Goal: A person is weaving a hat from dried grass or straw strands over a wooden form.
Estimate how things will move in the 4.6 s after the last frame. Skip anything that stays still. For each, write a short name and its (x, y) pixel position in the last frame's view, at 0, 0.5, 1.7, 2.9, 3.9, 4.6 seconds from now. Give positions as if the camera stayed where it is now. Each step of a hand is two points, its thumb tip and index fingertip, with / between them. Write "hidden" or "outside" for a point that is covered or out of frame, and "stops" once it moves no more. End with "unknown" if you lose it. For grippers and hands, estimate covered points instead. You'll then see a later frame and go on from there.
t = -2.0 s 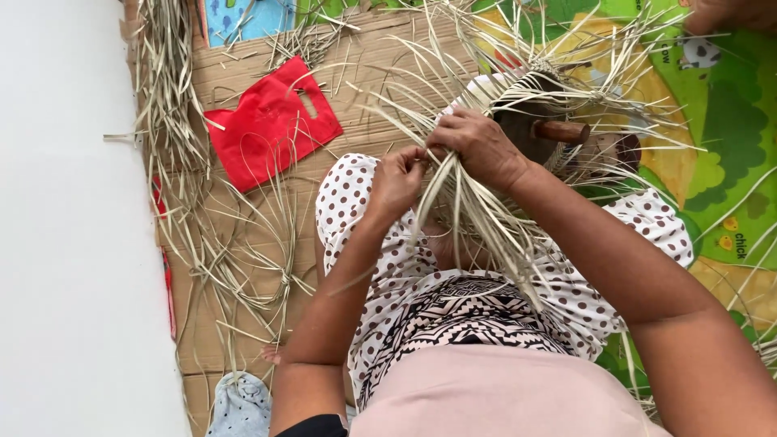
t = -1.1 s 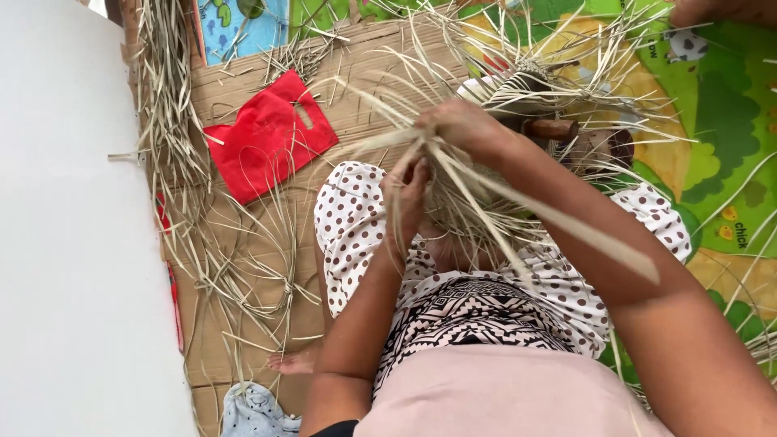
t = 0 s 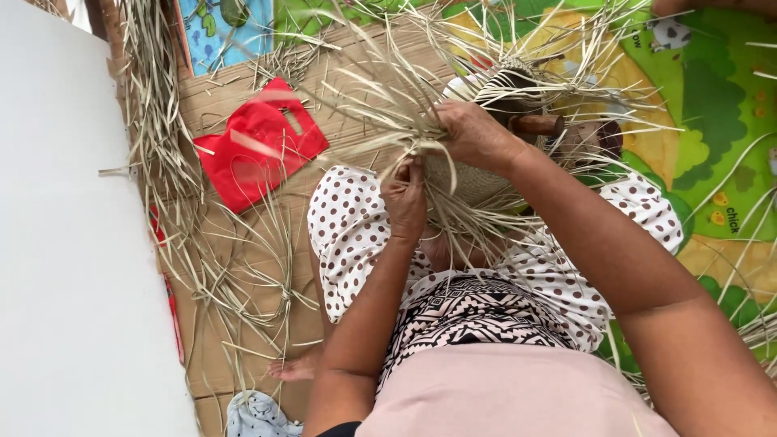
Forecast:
left hand: (421, 157)/(424, 165) (429, 154)/(432, 159) (426, 157)/(427, 155) (430, 149)/(419, 159) (445, 142)/(442, 144) (443, 134)/(443, 140)
right hand: (426, 155)/(431, 149) (409, 133)/(416, 130) (429, 153)/(441, 149) (435, 147)/(438, 144) (415, 116)/(416, 114) (437, 135)/(439, 129)

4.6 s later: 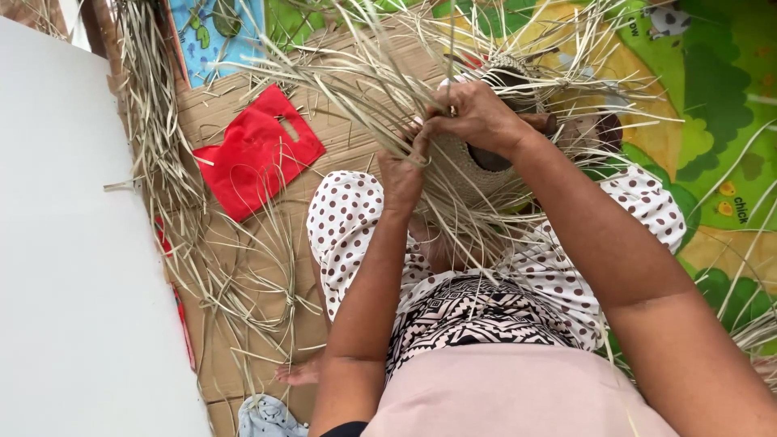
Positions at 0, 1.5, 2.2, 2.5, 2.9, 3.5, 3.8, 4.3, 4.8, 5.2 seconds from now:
left hand: (429, 134)/(430, 139) (427, 131)/(429, 138) (438, 130)/(434, 139) (441, 122)/(435, 126) (444, 121)/(438, 125) (448, 123)/(429, 123) (447, 117)/(440, 122) (447, 116)/(443, 119) (450, 120)/(444, 127) (456, 112)/(444, 117)
right hand: (423, 135)/(424, 128) (410, 99)/(417, 103) (434, 112)/(427, 109) (451, 134)/(449, 131) (443, 113)/(435, 105) (453, 124)/(445, 117) (446, 99)/(442, 96) (458, 107)/(450, 100) (456, 101)/(452, 99) (452, 106)/(452, 104)

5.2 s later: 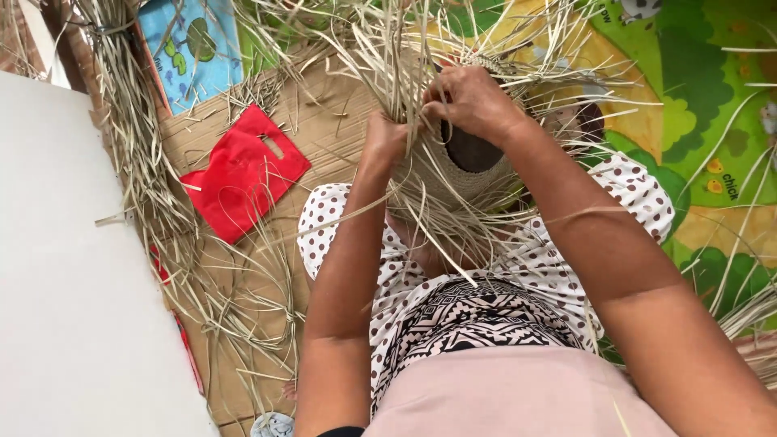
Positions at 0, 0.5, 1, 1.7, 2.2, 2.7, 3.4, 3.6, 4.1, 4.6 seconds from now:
right hand: (427, 106)/(427, 105) (430, 91)/(425, 88) (450, 111)/(443, 108) (427, 92)/(423, 90) (461, 134)/(455, 130) (465, 93)/(460, 87) (473, 101)/(463, 97) (467, 112)/(467, 112) (436, 78)/(437, 79) unknown

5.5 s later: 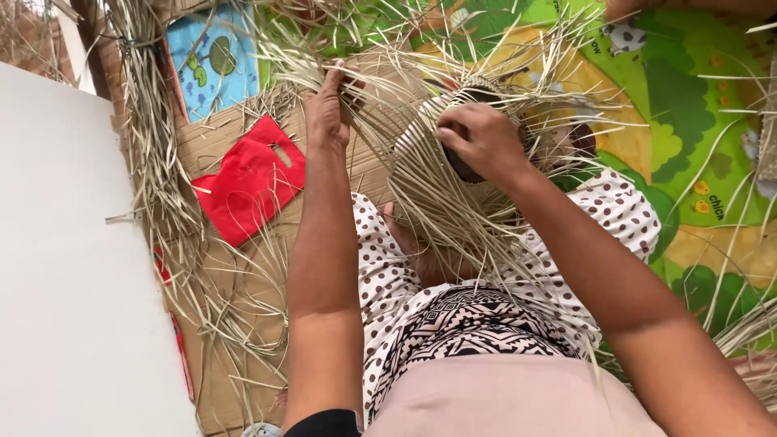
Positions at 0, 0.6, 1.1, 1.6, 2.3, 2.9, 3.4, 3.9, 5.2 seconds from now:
left hand: (339, 66)/(336, 74) (336, 93)/(341, 98) (409, 156)/(405, 173) (428, 171)/(414, 183) (438, 133)/(427, 145) (450, 134)/(435, 139) (453, 137)/(437, 142) (451, 137)/(442, 135) (405, 167)/(407, 181)
right hand: (439, 135)/(441, 126) (479, 225)/(467, 225) (535, 146)/(543, 148) (508, 123)/(505, 140) (476, 123)/(479, 120) (469, 119)/(468, 110) (481, 130)/(485, 136) (446, 127)/(445, 122) (377, 244)/(366, 250)

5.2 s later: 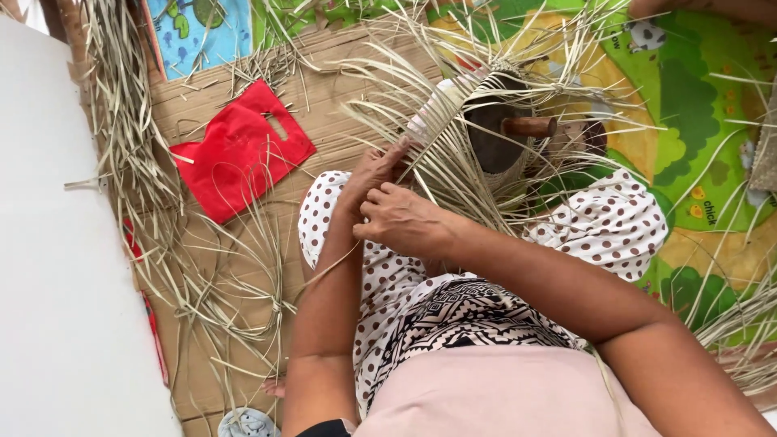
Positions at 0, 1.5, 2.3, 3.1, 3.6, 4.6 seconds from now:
left hand: (411, 146)/(411, 161) (387, 170)/(397, 172) (394, 163)/(402, 157) (395, 150)/(395, 152) (405, 151)/(404, 153) (406, 147)/(408, 152)
right hand: (377, 223)/(365, 229) (392, 152)/(393, 151) (398, 175)/(398, 173) (412, 161)/(407, 162) (404, 152)/(414, 145) (425, 159)/(423, 161)

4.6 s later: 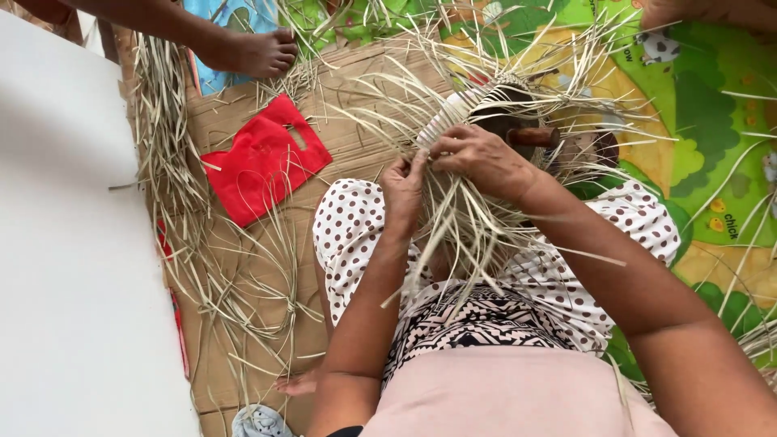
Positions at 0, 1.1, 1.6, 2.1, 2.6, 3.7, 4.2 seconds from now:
left hand: (422, 154)/(423, 159) (431, 153)/(430, 150) (430, 151)/(430, 153) (432, 149)/(430, 148) (438, 150)/(434, 154) (435, 141)/(432, 143) (445, 141)/(440, 149)
right hand: (441, 165)/(438, 167) (428, 148)/(434, 139) (435, 145)/(439, 143) (419, 124)/(425, 120) (444, 137)/(440, 139) (441, 135)/(444, 130) (433, 118)/(433, 116)

